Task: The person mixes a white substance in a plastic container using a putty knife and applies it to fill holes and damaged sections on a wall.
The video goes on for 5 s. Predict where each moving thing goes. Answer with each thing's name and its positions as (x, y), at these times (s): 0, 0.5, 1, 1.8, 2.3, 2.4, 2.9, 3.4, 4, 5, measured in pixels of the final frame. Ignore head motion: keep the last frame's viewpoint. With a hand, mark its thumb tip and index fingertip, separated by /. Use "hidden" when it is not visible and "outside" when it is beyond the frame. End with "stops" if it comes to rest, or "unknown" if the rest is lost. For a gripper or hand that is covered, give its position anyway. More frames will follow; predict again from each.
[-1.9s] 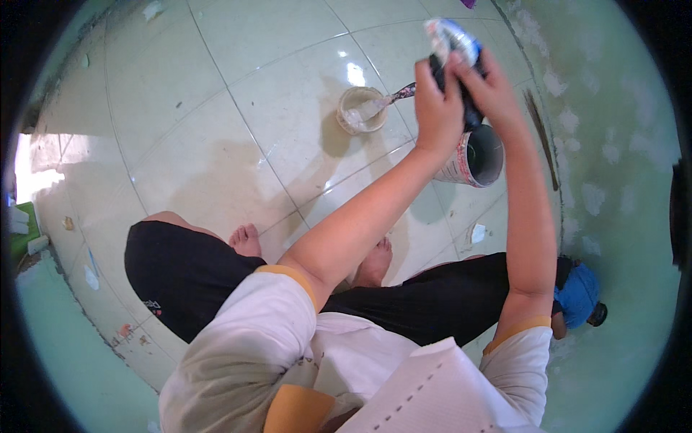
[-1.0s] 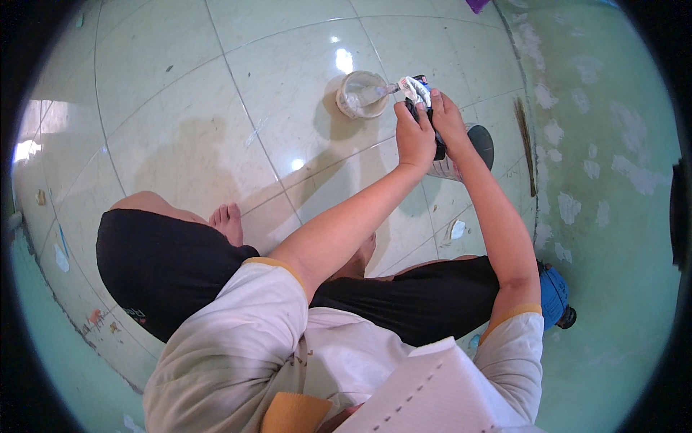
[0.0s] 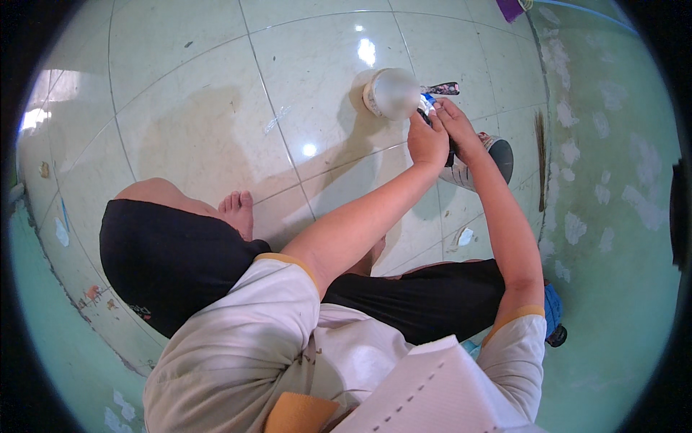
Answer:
left hand: (433, 110)/(424, 117) (427, 115)/(420, 111) (426, 114)/(417, 116) (429, 112)/(416, 114) (429, 114)/(417, 115) (429, 115)/(415, 116) (430, 118)/(399, 101) stops
right hand: (433, 106)/(426, 105) (417, 104)/(418, 113) (414, 107)/(415, 114) (411, 100)/(415, 111) (409, 101)/(412, 107) (408, 102)/(410, 106) (409, 99)/(414, 97) (414, 94)/(413, 98) (411, 101)/(412, 101) (408, 99)/(408, 103)

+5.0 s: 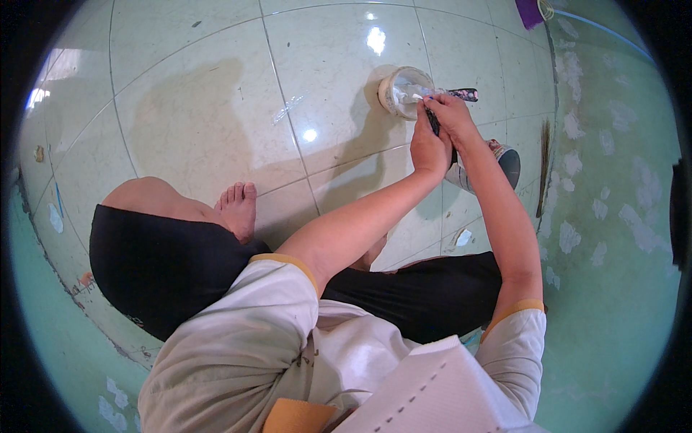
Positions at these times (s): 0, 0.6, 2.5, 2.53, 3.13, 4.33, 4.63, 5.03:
black plastic bag with blue-white filler pouch: (432, 118) (428, 116) (433, 117) (433, 117) (434, 120) (485, 144) (495, 159) (500, 204)
putty knife with patterned handle: (446, 94) (446, 94) (440, 87) (440, 87) (433, 86) (443, 92) stops
left hand: (445, 121)/(418, 100) (443, 120)/(413, 104) (439, 130)/(418, 112) (439, 130)/(418, 112) (444, 132)/(428, 119) (485, 145)/(478, 122) (496, 141)/(490, 130) (501, 186)/(501, 176)
right hand: (424, 99)/(422, 102) (425, 98)/(425, 98) (446, 80)/(456, 74) (446, 80)/(456, 74) (435, 81)/(446, 76) (505, 135)/(492, 132) (525, 165)/(516, 164) (536, 224)/(528, 221)

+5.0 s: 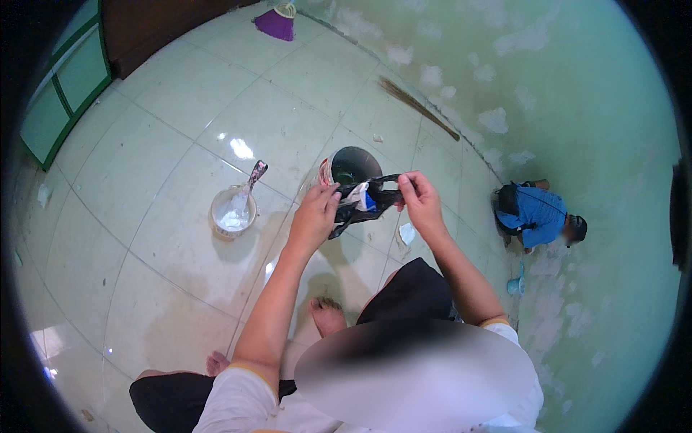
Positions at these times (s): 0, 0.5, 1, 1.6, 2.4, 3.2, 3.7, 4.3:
black plastic bag with blue-white filler pouch: (364, 200) (396, 242) (407, 248) (365, 260) stops
round clear plastic container: (232, 212) (232, 212) (232, 212) (232, 212) (206, 188) (191, 205) (184, 212) (179, 211)
putty knife with patterned handle: (249, 186) (249, 186) (249, 186) (249, 186) (231, 160) (225, 180) (221, 178) (197, 208)
left hand: (337, 196)/(336, 187) (234, 93)/(243, 99) (197, 219)/(196, 226) (228, 226)/(227, 233) (190, 203)/(190, 210) (174, 232)/(177, 232) (172, 239)/(175, 237) (169, 238)/(173, 241)
right hand: (401, 179)/(397, 183) (425, 234)/(424, 237) (443, 240)/(447, 246) (331, 190)/(333, 166) (221, 166)/(227, 165) (216, 190)/(218, 180) (207, 192)/(212, 182) (191, 212)/(193, 198)

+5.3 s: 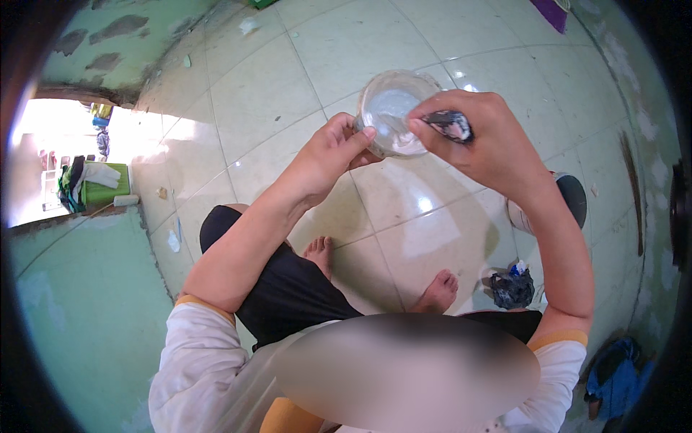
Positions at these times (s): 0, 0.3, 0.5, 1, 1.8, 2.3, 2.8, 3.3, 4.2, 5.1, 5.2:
putty knife with patterned handle: (431, 124) (439, 112) (468, 100) (458, 83) (456, 84) (446, 86) (444, 87) (459, 87) (448, 80) (444, 94) (433, 110)
left hand: (373, 129)/(374, 133) (379, 126)/(378, 128) (386, 126)/(384, 122) (386, 123)/(384, 115) (381, 126)/(380, 117) (382, 126)/(383, 119) (377, 122)/(376, 123) (383, 125)/(380, 121) (378, 121)/(378, 118) (367, 129)/(369, 134) (366, 126)/(369, 130)
right hand: (425, 125)/(432, 116) (419, 108)/(424, 99) (444, 99)/(447, 100) (428, 77)/(433, 79) (431, 80)/(435, 85) (420, 81)/(425, 86) (419, 81)/(428, 82) (434, 76)/(440, 81) (457, 65)/(451, 69) (422, 92)/(433, 91) (411, 107)/(419, 102)

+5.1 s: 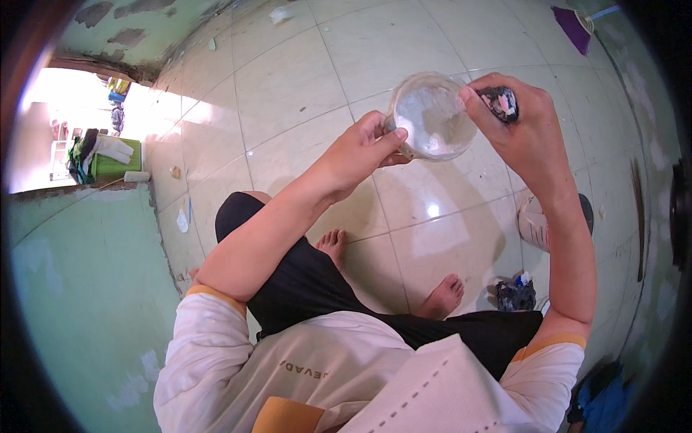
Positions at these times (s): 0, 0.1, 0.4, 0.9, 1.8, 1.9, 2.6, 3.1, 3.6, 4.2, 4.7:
round clear plastic container: (432, 116) (431, 113) (424, 107) (393, 93) hidden hidden hidden hidden hidden hidden hidden
putty knife with patterned handle: (479, 104) (470, 118) (471, 105) (432, 82) hidden hidden hidden hidden hidden hidden hidden
left hand: (405, 128)/(404, 133) (405, 125)/(404, 129) (402, 120)/(400, 125) (372, 116)/(369, 121) unknown
right hand: (465, 101)/(473, 100) (456, 113)/(461, 109) (457, 110)/(461, 100) (420, 83)/(427, 77) unknown

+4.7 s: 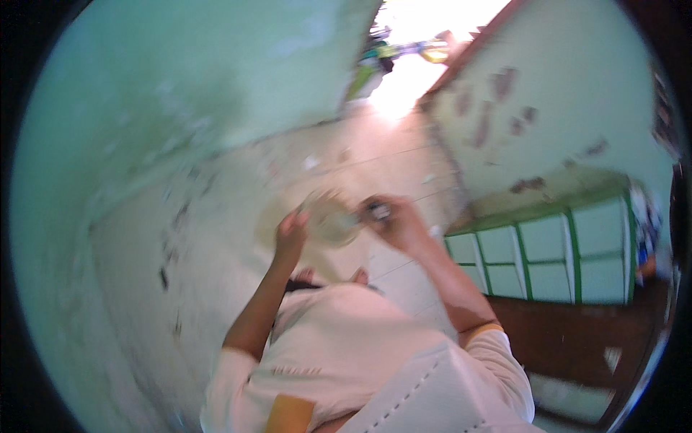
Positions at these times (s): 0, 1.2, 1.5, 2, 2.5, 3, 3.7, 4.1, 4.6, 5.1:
round clear plastic container: (330, 219) (377, 219) (388, 219) (399, 225) (407, 225) (408, 232) (409, 239) (406, 234) (397, 223) (417, 177)
putty knife with patterned handle: (368, 214) (412, 219) (424, 221) (429, 234) (438, 234) (417, 246) (438, 246) (433, 244) (431, 227) (451, 174)
left hand: (305, 213)/(312, 210) (356, 201)/(362, 209) (367, 201)/(371, 210) (384, 207)/(386, 209) (389, 209)/(392, 217) (393, 220)/(396, 227) (399, 220)/(393, 225) (395, 215)/(389, 223) (386, 202)/(380, 215) (407, 156)/(401, 168)
right hand: (360, 217)/(361, 212) (403, 219)/(405, 219) (417, 219)/(419, 220) (425, 231)/(427, 232) (430, 233)/(432, 235) (406, 246)/(410, 247) (434, 244)/(436, 241) (432, 243)/(434, 242) (421, 227)/(424, 224) (449, 171)/(448, 173)

